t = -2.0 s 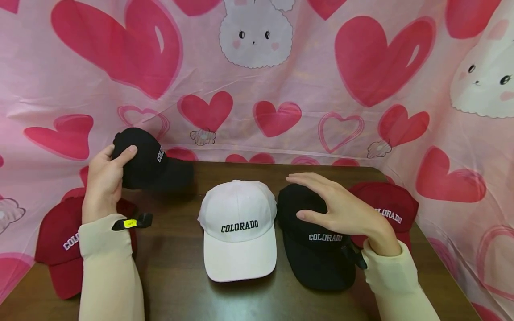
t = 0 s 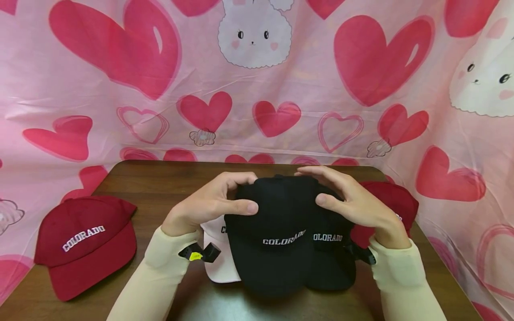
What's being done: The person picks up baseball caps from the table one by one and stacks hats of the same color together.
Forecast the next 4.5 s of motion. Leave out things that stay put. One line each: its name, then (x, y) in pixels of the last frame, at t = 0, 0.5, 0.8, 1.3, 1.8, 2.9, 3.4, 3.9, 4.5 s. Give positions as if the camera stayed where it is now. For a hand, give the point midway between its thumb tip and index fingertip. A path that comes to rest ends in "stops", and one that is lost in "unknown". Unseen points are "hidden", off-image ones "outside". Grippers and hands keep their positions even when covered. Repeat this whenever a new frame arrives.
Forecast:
black baseball cap: (271, 232) (294, 233) (310, 234) (328, 232) (325, 233) (320, 232) (318, 229) (318, 227) (318, 223)
left hand: (260, 206) (274, 197) (290, 196) (310, 195) (309, 199) (312, 216) unknown
right hand: (308, 187) (327, 195) (341, 196) (356, 201) (354, 209) (346, 208) (346, 207) (347, 205) (343, 187)

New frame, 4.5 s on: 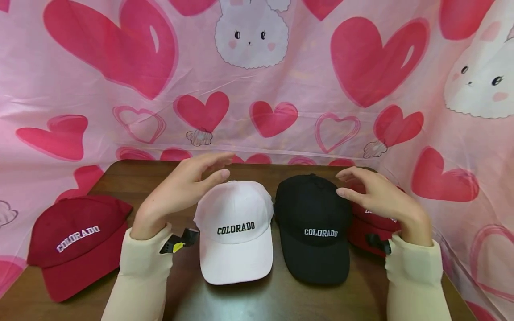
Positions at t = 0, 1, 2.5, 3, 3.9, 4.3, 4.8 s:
red baseball cap: (80, 243) (80, 243) (89, 245) (113, 233) (135, 249) (134, 236) (140, 234)
left hand: (231, 167) (123, 176) (60, 207) (92, 196) (111, 206) (119, 194) (129, 193)
right hand: (339, 187) (256, 206) (181, 225) (158, 205) (156, 215) (156, 201) (159, 205)

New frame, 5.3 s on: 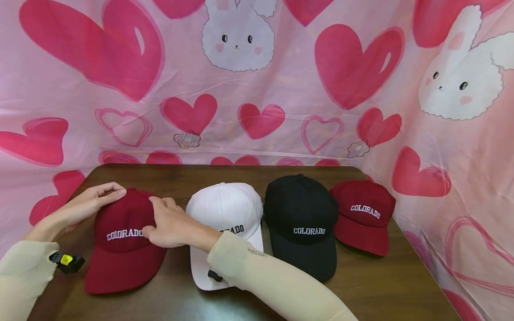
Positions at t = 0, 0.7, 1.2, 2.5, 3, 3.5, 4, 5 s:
red baseball cap: (363, 215) (363, 215) (363, 215) (365, 219) (380, 197) (374, 173) (297, 204) (239, 239)
left hand: (120, 197) (112, 182) (158, 189) (224, 229) (220, 221) (216, 200) (212, 187) (218, 217)
right hand: (141, 216) (221, 177) (350, 156) (384, 192) (400, 170) (406, 143) (329, 167) (256, 199)

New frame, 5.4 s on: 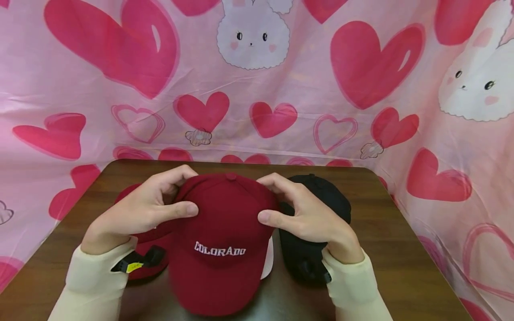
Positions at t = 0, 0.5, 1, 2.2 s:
red baseball cap: (222, 242) (180, 234) (141, 222) hidden
left hand: (199, 204) (151, 192) (115, 183) unknown
right hand: (255, 205) (210, 204) (166, 188) unknown

